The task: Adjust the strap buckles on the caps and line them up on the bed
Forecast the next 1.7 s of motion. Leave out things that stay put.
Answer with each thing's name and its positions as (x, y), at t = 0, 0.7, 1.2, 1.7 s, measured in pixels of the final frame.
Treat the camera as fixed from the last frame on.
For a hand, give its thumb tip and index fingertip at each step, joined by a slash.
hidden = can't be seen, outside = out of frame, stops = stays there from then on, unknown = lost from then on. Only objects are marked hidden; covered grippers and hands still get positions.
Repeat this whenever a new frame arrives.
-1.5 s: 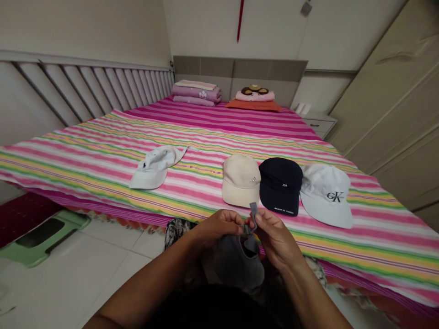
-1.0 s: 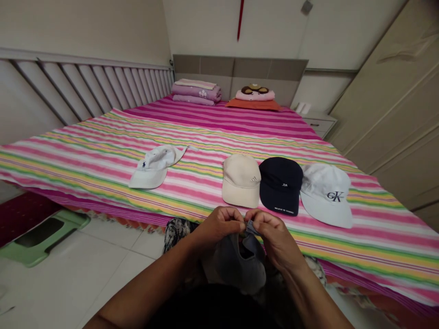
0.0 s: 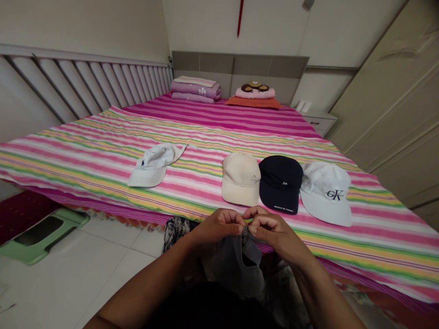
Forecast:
gray "Always" baseball cap: (235, 265) (229, 258) (228, 257) (236, 262)
left hand: (246, 229)/(243, 230) (241, 220)/(241, 221) (240, 218)/(239, 222) (231, 206)/(237, 219)
right hand: (249, 226)/(257, 238) (247, 225)/(241, 222) (247, 236)/(243, 223) (249, 222)/(253, 234)

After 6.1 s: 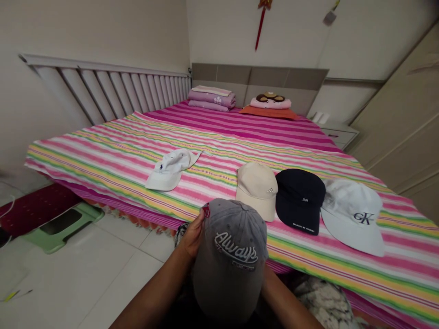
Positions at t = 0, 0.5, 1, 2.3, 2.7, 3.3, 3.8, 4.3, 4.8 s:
gray "Always" baseball cap: (231, 256) (222, 250) (217, 238) (217, 180) stops
white cap with small polo logo: (170, 169) (170, 169) (170, 169) (170, 169) (170, 169) (170, 169) (171, 166) (210, 196) (276, 253)
left hand: (207, 209)/(225, 208) (195, 210)/(207, 205) (197, 206)/(202, 208) (212, 164)/(214, 169) (209, 174)/(210, 175) (167, 193)/(167, 192) (162, 187)/(160, 179) (208, 252)/(210, 233) (238, 230)/(244, 220)

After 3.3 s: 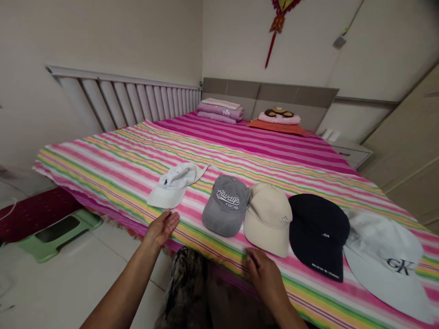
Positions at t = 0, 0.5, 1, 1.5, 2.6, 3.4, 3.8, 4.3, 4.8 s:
white cap with small polo logo: (174, 185) (177, 182) (219, 228) (303, 320) outside outside outside outside outside
left hand: (170, 212)/(170, 211) (165, 205)/(164, 196) (212, 300)/(216, 271) (252, 278)/(258, 262) (273, 293)/(277, 285) (302, 317)/(291, 298) (306, 320)/(299, 309) outside/(304, 321) outside/(306, 318)
right hand: (249, 256)/(242, 250) (243, 274)/(236, 276) (253, 259)/(233, 231) outside/(342, 324) outside outside outside outside outside

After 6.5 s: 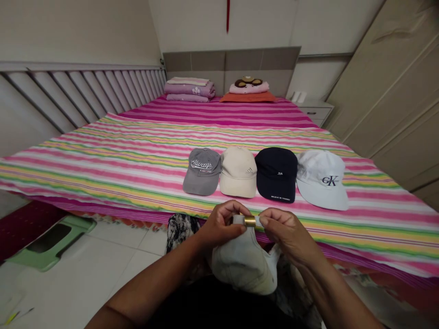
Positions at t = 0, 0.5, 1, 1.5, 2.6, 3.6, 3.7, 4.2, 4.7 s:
right hand: (259, 217)/(260, 225) (258, 218)/(257, 226) (258, 220)/(259, 229) (257, 220)/(257, 230) (251, 224)/(253, 234) (252, 222)/(250, 234) (250, 225)/(252, 235) (251, 221)/(254, 226) (253, 217)/(256, 221)

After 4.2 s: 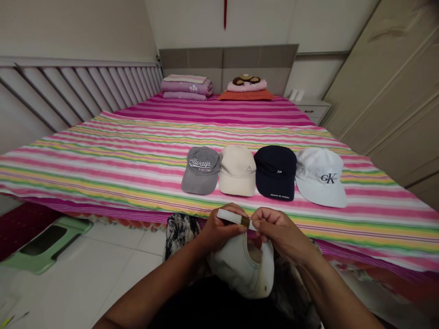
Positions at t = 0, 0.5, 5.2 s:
white cap with small polo logo: (242, 260) (245, 259) (272, 225)
left hand: (246, 231)/(247, 218) (246, 222)/(249, 215) (232, 212)/(247, 215)

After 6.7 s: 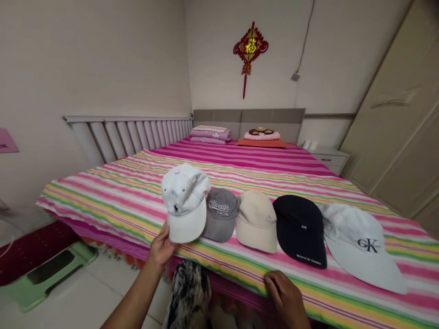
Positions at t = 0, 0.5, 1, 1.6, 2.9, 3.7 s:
left hand: (171, 229)/(170, 214) (173, 213)/(173, 205) (176, 220)/(173, 218) (183, 225)/(181, 222) (190, 229)/(188, 231) (186, 222)/(185, 224)

